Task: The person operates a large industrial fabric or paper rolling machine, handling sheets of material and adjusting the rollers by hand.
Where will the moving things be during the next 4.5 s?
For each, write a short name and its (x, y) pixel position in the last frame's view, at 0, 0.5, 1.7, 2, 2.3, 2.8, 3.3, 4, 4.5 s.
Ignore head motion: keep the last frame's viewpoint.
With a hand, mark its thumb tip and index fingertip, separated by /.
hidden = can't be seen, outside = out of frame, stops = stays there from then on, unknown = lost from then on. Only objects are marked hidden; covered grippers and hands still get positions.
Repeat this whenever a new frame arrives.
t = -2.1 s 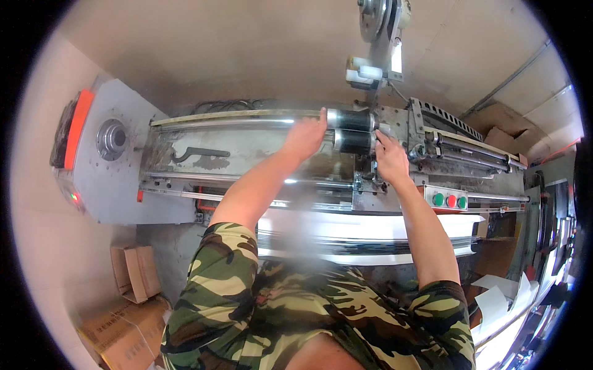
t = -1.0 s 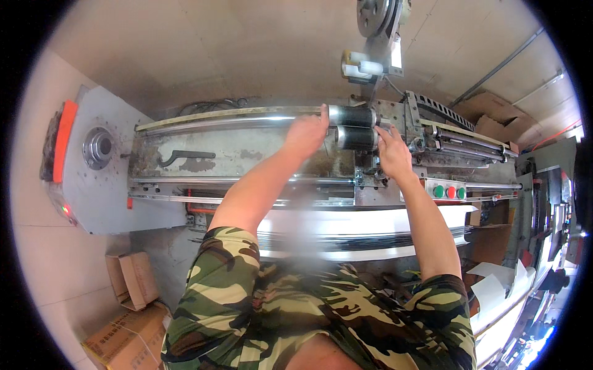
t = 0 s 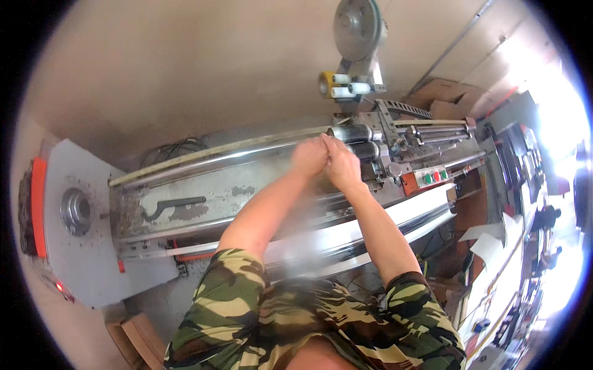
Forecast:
thin dark rod: hidden (296, 180) (296, 236) (299, 238) (295, 240) (289, 242) hidden hidden hidden
left hand: (325, 154)/(324, 147) (180, 200)/(178, 198) (174, 268)/(172, 265) (176, 265)/(174, 262) (173, 265)/(171, 263) (164, 267)/(162, 265) (283, 251)/(281, 247) (332, 241)/(329, 233) (364, 234)/(364, 226)
right hand: (331, 154)/(325, 137) (411, 165)/(409, 154) (405, 202)/(405, 194) (404, 207)/(405, 200) (403, 211)/(403, 203) (397, 213)/(397, 204) (392, 269)/(407, 258) (481, 293)/(485, 292) (486, 270)/(485, 268)

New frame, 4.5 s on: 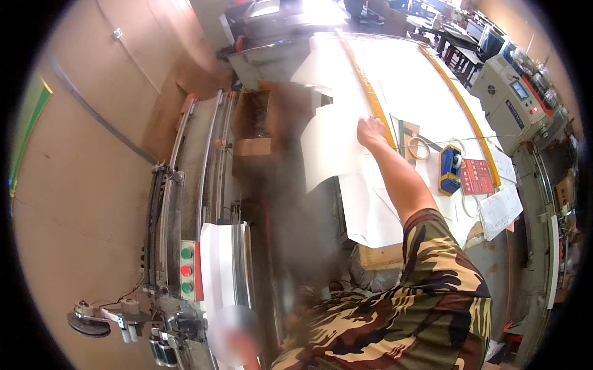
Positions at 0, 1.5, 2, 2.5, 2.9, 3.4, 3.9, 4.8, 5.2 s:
small metal blade: hidden (369, 125) (316, 79) (291, 75) hidden hidden hidden (257, 75) (266, 68)
left hand: (243, 331)/(235, 329) (325, 121)/(327, 113) (306, 84)/(311, 80) (290, 78)/(287, 74) (280, 78)/(277, 76) (252, 85)/(251, 85) (264, 76)/(263, 73) (257, 81)/(256, 79) (265, 76)/(263, 68)
right hand: (365, 127)/(364, 125) (373, 129)/(370, 118) (323, 81)/(328, 70) (316, 65)/(292, 66) (302, 64)/(278, 67) (292, 59)/(299, 58) (329, 35)/(311, 39) (291, 54)/(267, 65) (291, 58)/(266, 69)

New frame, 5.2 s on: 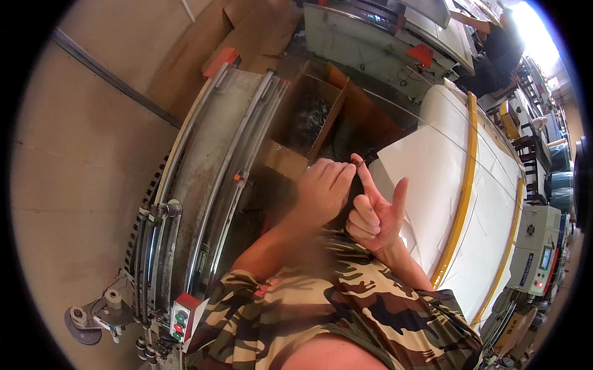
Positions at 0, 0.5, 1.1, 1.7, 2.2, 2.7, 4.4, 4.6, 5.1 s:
small metal blade: (357, 165) (342, 155) (351, 163) (344, 152) (349, 165) (328, 144) hidden hidden (419, 292)
left hand: (347, 178)/(352, 166) (333, 167)/(336, 160) (342, 170)/(346, 164) (339, 162)/(341, 157) (339, 176)/(342, 165) (320, 156)/(321, 149) (419, 267)/(421, 269) (423, 280)/(424, 280) (401, 146)/(425, 169)
right hand: (406, 176)/(356, 159) (405, 190)/(344, 171) (406, 175)/(355, 156) (401, 182)/(347, 164) (408, 176)/(352, 157) (403, 183)/(341, 165) (433, 285)/(425, 242) (420, 280)/(427, 256) (359, 206)/(387, 181)

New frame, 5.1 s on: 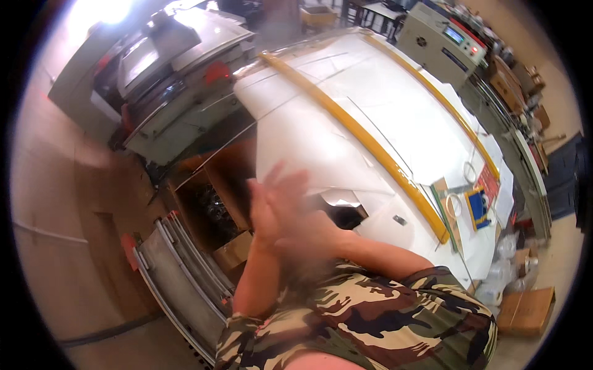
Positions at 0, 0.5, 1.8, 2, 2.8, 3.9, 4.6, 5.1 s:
long thin metal rod: (273, 110) (282, 116) outside outside outside outside outside outside
left hand: (242, 182)/(280, 160) (235, 281)/(241, 282) outside outside outside outside outside outside
right hand: (282, 241)/(273, 203) (329, 75)/(319, 68) outside outside outside outside outside outside

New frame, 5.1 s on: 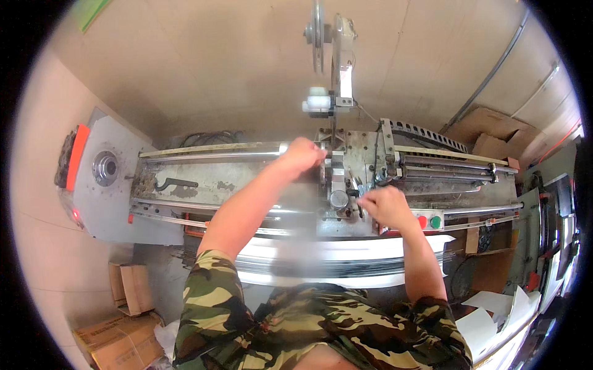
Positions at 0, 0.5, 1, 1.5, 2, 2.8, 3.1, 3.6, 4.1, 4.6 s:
long thin metal rod: (394, 205) (383, 172) (382, 163) (383, 160) (364, 163) (340, 162) (343, 166) (328, 164) (312, 162) (270, 157)
left hand: (321, 154)/(314, 160) (305, 163)/(305, 164) (301, 161)/(298, 160) (301, 162)/(295, 156) (304, 182)/(305, 160) (311, 168)/(311, 163) (321, 168)/(321, 164) (306, 166)/(308, 160) (292, 163)/(292, 158) (243, 161)/(231, 158)
right hand: (360, 202)/(363, 204) (337, 166)/(341, 168) (338, 162)/(342, 161) (350, 159)/(354, 159) (362, 172)/(366, 155) (422, 223)/(433, 213) (346, 258)/(354, 252) (321, 272)/(327, 273) (374, 264)/(376, 263) (330, 213)/(324, 194)

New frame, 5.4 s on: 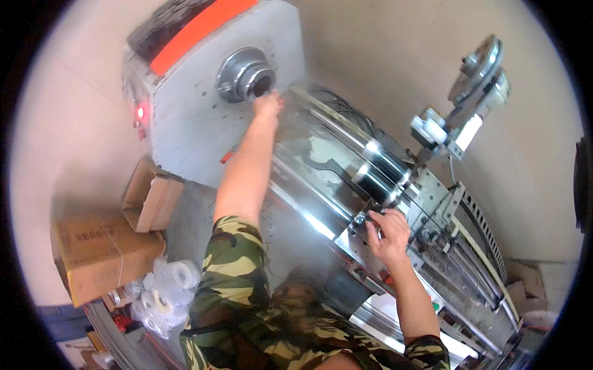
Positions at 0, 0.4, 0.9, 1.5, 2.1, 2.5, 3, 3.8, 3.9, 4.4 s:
long thin metal rod: (352, 151) (404, 190) (398, 188) (392, 183) (387, 173) stops
left hand: (277, 89)/(280, 96) (364, 180)/(378, 170) (363, 175)/(373, 168) (364, 171)/(380, 166) (333, 150)/(359, 125) (341, 140)/(362, 123) (343, 139)/(361, 124) (346, 143)/(365, 129) (347, 144)/(365, 129) (351, 146)/(368, 132)
right hand: (370, 223)/(373, 215) (359, 224)/(366, 208) (356, 217)/(364, 200) (404, 276)/(430, 257) (396, 190)/(416, 191) (396, 193)/(414, 191) (393, 192)/(411, 191) (394, 192)/(415, 193) (394, 192)/(415, 193) (398, 193)/(419, 197)

